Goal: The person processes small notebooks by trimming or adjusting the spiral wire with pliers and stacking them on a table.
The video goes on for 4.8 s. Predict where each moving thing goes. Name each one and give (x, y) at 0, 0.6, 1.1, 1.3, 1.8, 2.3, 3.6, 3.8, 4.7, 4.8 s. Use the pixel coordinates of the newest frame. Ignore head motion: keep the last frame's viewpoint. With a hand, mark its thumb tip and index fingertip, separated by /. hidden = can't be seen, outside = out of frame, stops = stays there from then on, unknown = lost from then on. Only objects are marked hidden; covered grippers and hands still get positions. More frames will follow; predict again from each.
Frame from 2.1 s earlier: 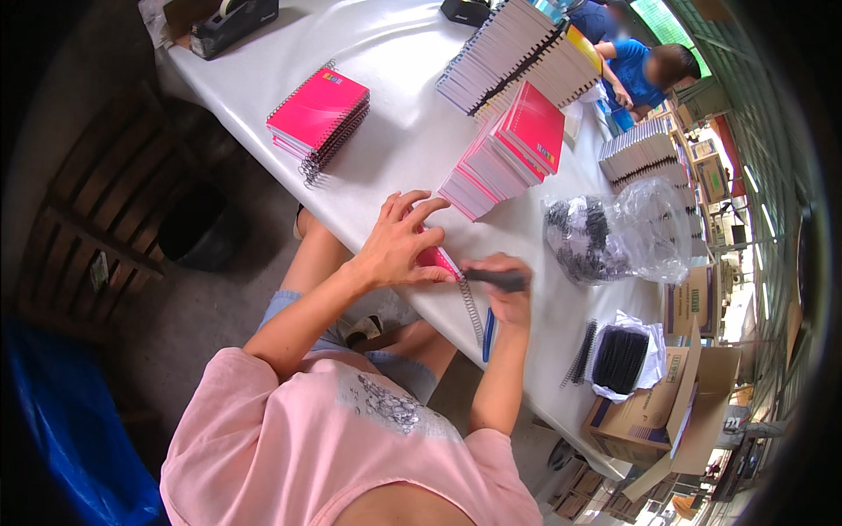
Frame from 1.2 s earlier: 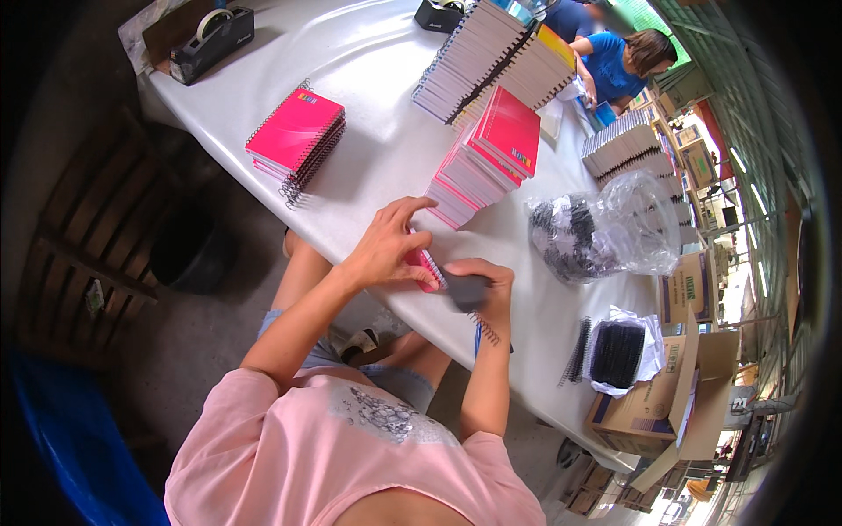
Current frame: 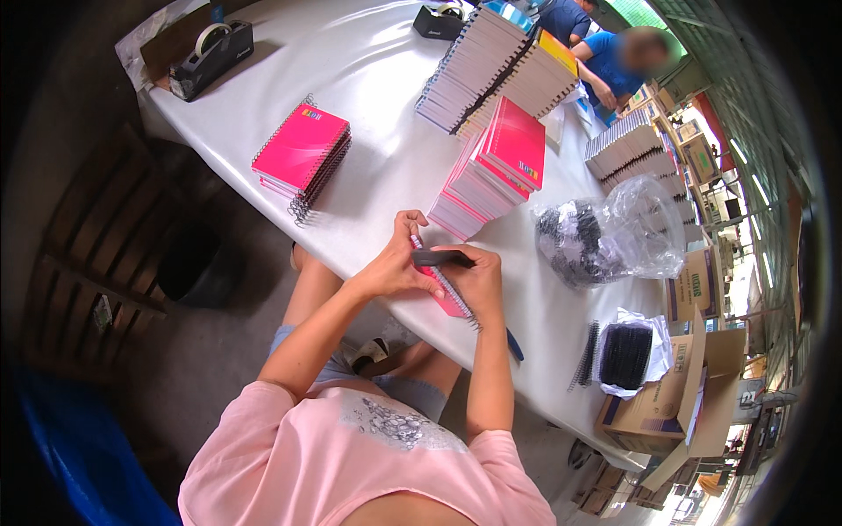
pink notebook: (438, 285) (442, 255) (445, 243) (446, 238) (443, 238) (396, 227) (316, 153) (316, 151) (301, 143) (301, 143)
black rubber pad: (442, 259) (540, 303) stops
blue-handled pliers: (513, 345) (499, 332) (460, 323) (455, 312) (441, 307) (510, 337) stops
black spiral coil: (446, 285) (454, 248) (462, 239) (462, 239) (455, 235) (394, 196) (290, 127) (291, 125) (283, 125) (283, 125)
left hand: (443, 296)/(423, 222) (434, 254)/(413, 202) (431, 261)/(412, 207) (425, 259)/(415, 210) (420, 251)/(402, 214) (330, 215)/(331, 194) (240, 158)/(278, 141) (241, 152)/(277, 141) (164, 194)/(168, 173) (161, 195)/(162, 175)
right hand: (450, 264)/(444, 249) (489, 341)/(511, 327) (442, 320)/(472, 287) (432, 313)/(462, 280) (432, 322)/(438, 290) (432, 279)/(458, 246) (369, 126)/(346, 120) (366, 125)/(345, 124) (515, 150)/(565, 148) (550, 147)/(597, 152)

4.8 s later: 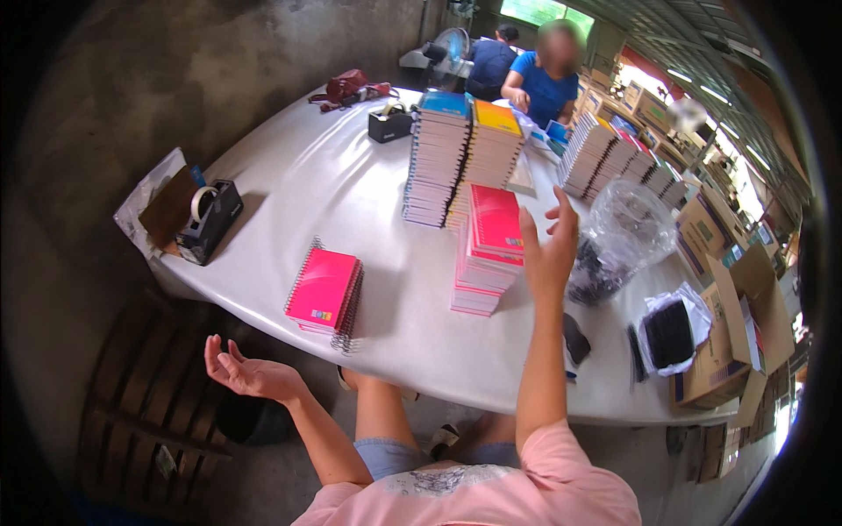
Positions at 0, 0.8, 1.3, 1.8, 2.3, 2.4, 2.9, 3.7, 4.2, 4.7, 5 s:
pink notebook: (496, 220) (475, 301) (442, 357) (455, 353) (459, 355) (457, 353) (462, 349) (462, 358) (460, 355) (463, 355) (455, 357)
black rubber pad: (576, 341) (576, 341) (576, 341) (576, 341) (576, 341) (576, 341) (576, 341) (564, 328) (521, 359) (485, 345) (492, 347)
black spiral coil: hidden hidden (625, 319) (651, 320) (526, 357) (520, 360) (507, 365) (516, 385) (518, 377) (508, 372) (494, 370)
left hand: (218, 359)/(211, 341) (470, 304)/(471, 291) (478, 366)/(460, 344) (488, 364)/(470, 347) (494, 369)/(474, 352) (495, 368)/(473, 351) (495, 368)/(471, 344) (490, 376)/(462, 351) (492, 372)/(464, 348) (482, 368)/(452, 342) (476, 370)/(446, 342)
right hand: (520, 212)/(558, 193) (552, 331)/(561, 309) (628, 335)/(633, 331) (650, 321)/(649, 308) (515, 359)/(514, 346) (510, 361)/(508, 350) (504, 366)/(498, 351) (543, 345)/(538, 326) (512, 355)/(501, 347) (499, 350)/(489, 338) (494, 353)/(484, 339)

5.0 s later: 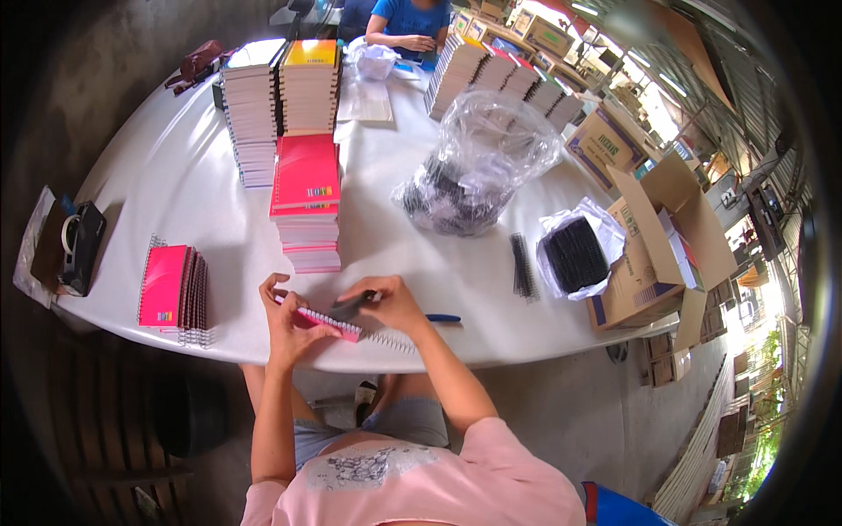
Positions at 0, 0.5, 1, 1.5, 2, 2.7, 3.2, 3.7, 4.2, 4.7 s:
pink notebook: (322, 322) (320, 323) (329, 323) (317, 303) (304, 303) (281, 302) (227, 313) (153, 270) (173, 285) (181, 279)
black rubber pad: (351, 306) (321, 297) (328, 295) (444, 278) stops
blue-handled pliers: (438, 320) (438, 320) (438, 320) (424, 324) (342, 330) (373, 328) (424, 334) stops
black spiral coil: (360, 331) (339, 325) (335, 320) (323, 292) (309, 292) (279, 284) (209, 293) (199, 297) (192, 300) (201, 298)
left hand: (342, 334)/(302, 310) (335, 336)/(280, 281) (330, 325)/(289, 291) (306, 313)/(255, 286) (308, 317)/(249, 296) (275, 312)/(223, 303) (178, 346)/(167, 337) (131, 349)/(123, 337) (140, 311)/(153, 294) (145, 313)/(154, 291)
right hand: (357, 312)/(341, 299) (327, 310)/(315, 296) (359, 285)/(348, 280) (421, 332)/(430, 302) (333, 350)/(328, 321) (373, 340)/(370, 316) (275, 299)/(273, 273) (136, 262)/(135, 269) (179, 241)/(173, 239) (195, 226)/(186, 233)

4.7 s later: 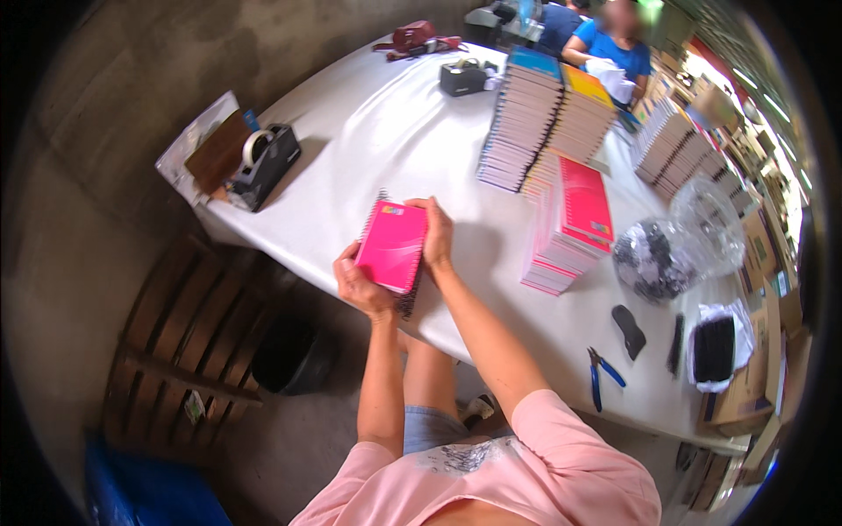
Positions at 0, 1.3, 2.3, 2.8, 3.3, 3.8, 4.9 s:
pink notebook: (585, 200) (504, 329) (505, 325) (508, 323) (517, 332) (515, 337) (494, 329)
black rubber pad: (629, 331) (629, 331) (629, 331) (629, 331) (613, 319) (563, 339) (516, 351)
black spiral coil: (417, 272) (406, 257) stops
black spiral coil: hidden (672, 324) (565, 344) (556, 349) (565, 365) (559, 366) (537, 358)
left hand: (338, 263)/(351, 245) (507, 330)/(512, 327) (541, 344)/(523, 327) (542, 346)/(523, 325) (541, 350)/(519, 326) (541, 357)/(517, 331) (521, 350)/(495, 300)
right hand: (426, 200)/(407, 202) (664, 333)/(678, 326) (556, 344)/(558, 331) (555, 342)/(548, 334) (600, 335)/(608, 310) (569, 347)/(563, 335) (541, 335)/(529, 321)

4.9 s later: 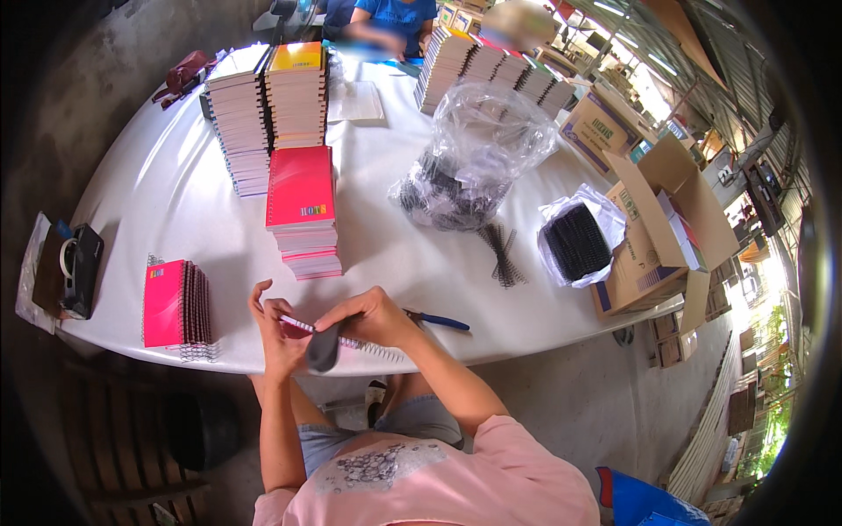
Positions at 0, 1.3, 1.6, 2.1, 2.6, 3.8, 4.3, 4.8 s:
pink notebook: (305, 330) (322, 321) (307, 315) (301, 308) (299, 324) (165, 308) (159, 303) (159, 303)
pink notebook: (300, 185) (300, 185) (300, 185) (300, 185) (300, 185) (300, 185) (300, 185) (356, 168)
black rubber pad: (325, 346) (434, 269) stops
blue-handled pliers: (434, 321) (434, 321) (415, 324) (325, 361) (389, 326) (428, 332) stops
black spiral coil: (354, 343) (322, 305) (315, 303) (304, 301) (297, 302) (143, 300) stops
left hand: (335, 341)/(288, 305) (303, 315)/(279, 298) (313, 318)/(256, 290) (303, 327)/(240, 308) (275, 322)/(216, 312) (140, 338)/(147, 314) (135, 351)/(137, 321) (155, 357)/(119, 348)
right hand: (350, 318)/(326, 312) (443, 308)/(445, 279) (410, 336)/(414, 310) (333, 366)/(324, 334) (390, 338)/(387, 313) (180, 247)/(181, 252) (174, 254)/(173, 241) (359, 171)/(369, 164)

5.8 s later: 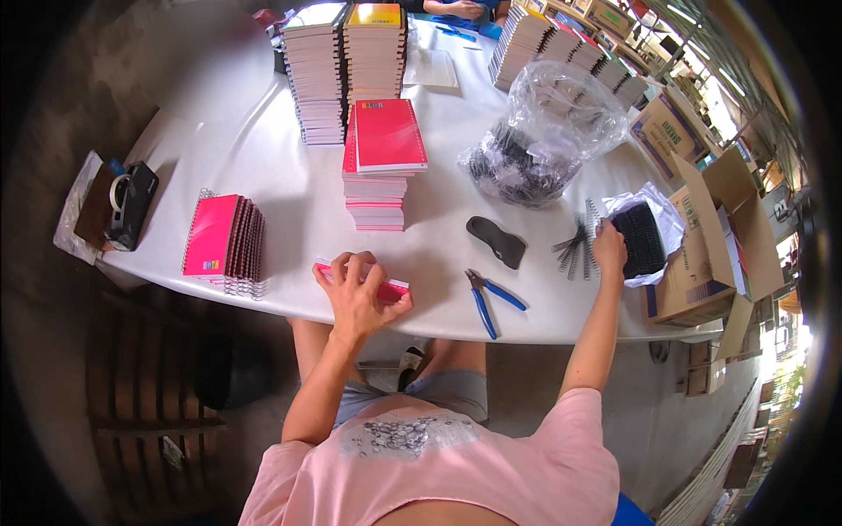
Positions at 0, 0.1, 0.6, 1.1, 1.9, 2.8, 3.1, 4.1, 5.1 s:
pink notebook: (368, 281) (369, 281) (374, 281) (373, 281) (386, 285) (384, 285) (380, 283) (399, 282) (376, 252)
black rubber pad: (497, 242) (497, 242) (497, 242) (497, 242) (494, 232) (448, 280) (402, 286) (466, 232) (455, 257)
blue-handled pliers: (487, 295) (487, 295) (487, 295) (487, 295) (487, 295) (487, 295) (487, 295) (487, 295) (389, 314)
black spiral coil: (593, 221) (606, 216) (443, 278) (435, 285) (444, 297) (445, 302) (440, 302) (401, 275) (378, 250)
left hand: (406, 293)/(379, 278) (407, 291)/(382, 277) (411, 293)/(382, 278) (410, 291)/(382, 274) (416, 301)/(381, 279) (407, 300)/(373, 278) (405, 297)/(370, 273) (382, 277)/(352, 255) (369, 281)/(322, 250)
right hand: (598, 231)/(603, 223) (605, 228)/(605, 212) (435, 283)/(431, 270) (428, 286)/(426, 274) (499, 249)/(498, 222) (426, 272)/(408, 261) (425, 276)/(401, 265) (480, 250)/(481, 225) (399, 325)/(389, 298)

